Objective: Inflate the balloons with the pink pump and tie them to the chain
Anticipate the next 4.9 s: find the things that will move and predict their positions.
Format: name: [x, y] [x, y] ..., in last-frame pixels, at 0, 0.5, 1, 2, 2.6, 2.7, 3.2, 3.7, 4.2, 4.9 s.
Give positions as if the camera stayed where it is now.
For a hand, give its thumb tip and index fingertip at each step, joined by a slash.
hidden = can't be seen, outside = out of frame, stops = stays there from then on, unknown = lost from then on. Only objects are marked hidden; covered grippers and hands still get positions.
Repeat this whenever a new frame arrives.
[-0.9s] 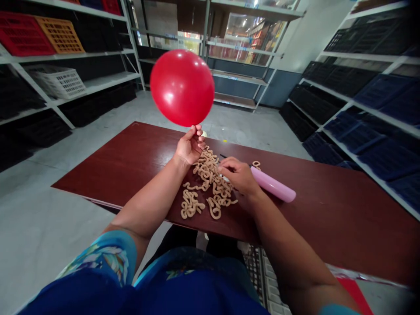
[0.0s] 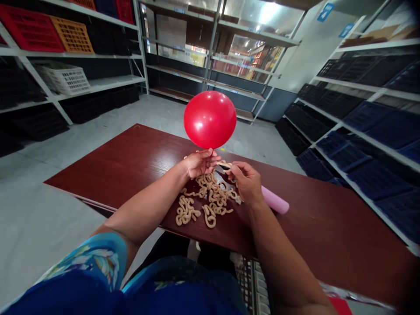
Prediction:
red balloon: [210, 120] [227, 121] [231, 126] [235, 130] [199, 116] [206, 115] [196, 115] [195, 116] [195, 117] [217, 124]
beige rope-like chain: [209, 192] [212, 191] [212, 192] [205, 191] [198, 188] [198, 188] [200, 188] [203, 188] [201, 188] [204, 193]
left hand: [213, 150]/[215, 154] [216, 153]/[218, 156] [218, 158]/[220, 159] [215, 155]/[213, 159] [197, 141]/[200, 146] [197, 141]/[200, 146] [196, 140]/[199, 145] [197, 141]/[200, 146] [198, 141]/[200, 146] [214, 152]/[215, 157]
right hand: [233, 167]/[232, 166] [236, 167]/[235, 168] [249, 164]/[248, 168] [215, 152]/[214, 147] [206, 185]/[200, 177] [205, 183]/[197, 178] [222, 179]/[220, 178] [215, 172]/[221, 179] [244, 147]/[245, 153] [216, 158]/[217, 161]

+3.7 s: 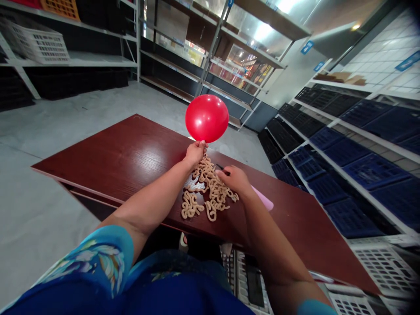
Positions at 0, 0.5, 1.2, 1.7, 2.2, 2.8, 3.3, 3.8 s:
red balloon: [207, 118] [206, 119] [227, 128] [235, 134] [241, 139] [255, 148] [249, 140] [239, 146]
beige rope-like chain: [210, 186] [211, 185] [213, 189] [214, 190] stops
left hand: [204, 141]/[207, 146] [205, 141]/[207, 146] [221, 154]/[222, 159] [220, 156]/[219, 162] [220, 156]/[215, 159] [230, 162]/[227, 163] [222, 158]/[220, 163] [220, 156]/[218, 164]
right hand: [219, 172]/[223, 178] [251, 152]/[250, 158] [223, 159]/[222, 162] [226, 154]/[226, 156] [208, 134]/[200, 130] [220, 166]/[216, 159] [227, 164]/[223, 169] [224, 166]/[220, 165]

